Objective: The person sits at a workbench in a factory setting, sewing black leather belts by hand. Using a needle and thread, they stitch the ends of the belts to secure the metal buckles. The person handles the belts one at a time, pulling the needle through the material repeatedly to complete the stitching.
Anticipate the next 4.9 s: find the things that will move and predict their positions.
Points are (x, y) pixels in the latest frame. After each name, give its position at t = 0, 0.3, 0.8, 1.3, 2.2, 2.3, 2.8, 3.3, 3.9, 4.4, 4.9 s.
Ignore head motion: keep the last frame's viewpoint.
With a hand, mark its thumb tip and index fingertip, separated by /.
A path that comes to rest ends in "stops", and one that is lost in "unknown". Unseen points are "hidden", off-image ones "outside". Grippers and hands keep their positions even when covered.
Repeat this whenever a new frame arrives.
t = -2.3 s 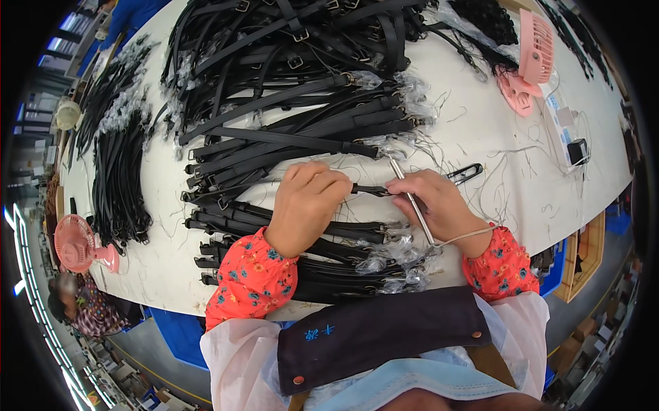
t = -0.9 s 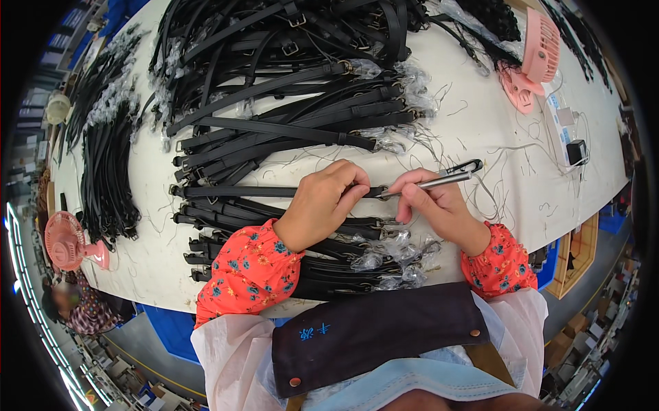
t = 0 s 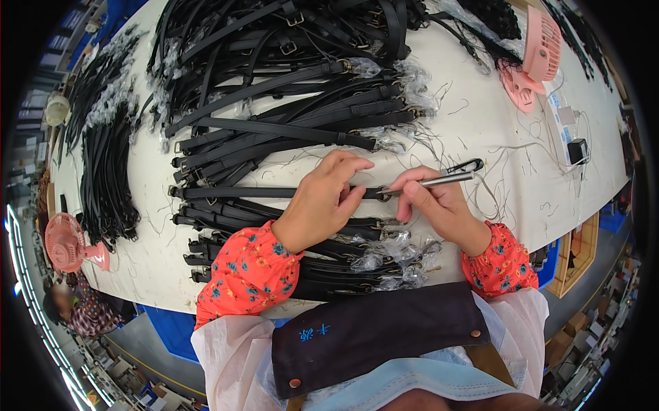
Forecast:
silver corded pen tool: (440, 181) (440, 181) (439, 181) (438, 188) (410, 186) (409, 187) (409, 188) (411, 187) (448, 169) (447, 166) (438, 182)
black leather belt: (280, 192) (280, 193) (280, 192) (258, 216) hidden hidden hidden hidden hidden hidden hidden
black leather belt: (288, 130) (288, 130) (288, 130) (288, 130) (304, 173) (301, 180) (290, 179) (314, 186) (283, 191) stops
left hand: (360, 186)/(364, 179) (364, 187)/(364, 184) (365, 187)/(364, 184) (356, 224)/(364, 219) (301, 166)/(269, 163) (295, 169)/(263, 163) (277, 156)/(272, 137) (311, 192)/(318, 173) (367, 195)/(379, 185) (366, 186)/(366, 181) (356, 201)/(355, 196)
right hand: (408, 185)/(392, 189) (406, 185)/(390, 188) (406, 186)/(389, 188) (415, 184)/(398, 176) (394, 191)/(388, 179) (393, 192)/(386, 177) (393, 192)/(386, 181) (395, 189)/(387, 176) (434, 164)/(412, 137) (429, 162)/(404, 153) (407, 183)/(390, 185)

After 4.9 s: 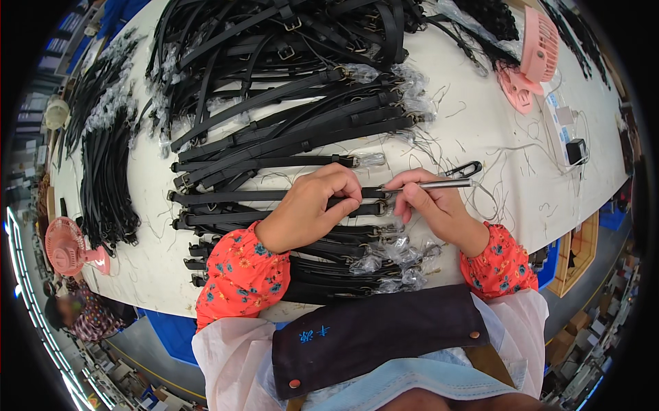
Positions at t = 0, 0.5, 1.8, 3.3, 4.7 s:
silver corded pen tool: (437, 185) (434, 186) (439, 181) (441, 184) (479, 188)
left hand: (355, 205)/(355, 200) (356, 209)/(356, 202) (356, 196)/(353, 193) (349, 200)/(357, 186) (362, 195)/(363, 172)
right hand: (406, 187)/(389, 188) (404, 187)/(386, 187) (408, 184)/(389, 186) (414, 184)/(393, 180) (464, 182)/(462, 168)

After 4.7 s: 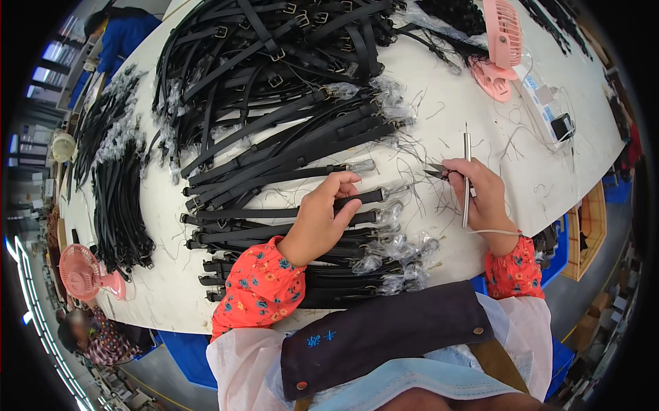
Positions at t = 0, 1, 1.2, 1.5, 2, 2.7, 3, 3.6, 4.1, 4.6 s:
silver corded pen tool: (466, 179) (405, 197) (406, 198) (402, 200) (406, 199) (404, 200) (402, 203) (403, 202) (399, 203) (410, 198)
black thread snips: (443, 173) (386, 196) (386, 196) (383, 196) (385, 196) (382, 195) (377, 194) (377, 195) (375, 195) (391, 196)
black leather belt: (283, 213) (271, 228) stops
right hand: (452, 177)/(446, 163) (384, 203)/(384, 183) (384, 203)/(384, 184) (383, 203)/(384, 184) (385, 203)/(384, 182) (384, 205)/(384, 184) (384, 204)/(383, 184) (383, 205)/(381, 183) (383, 205)/(379, 186) (388, 202)/(386, 184)

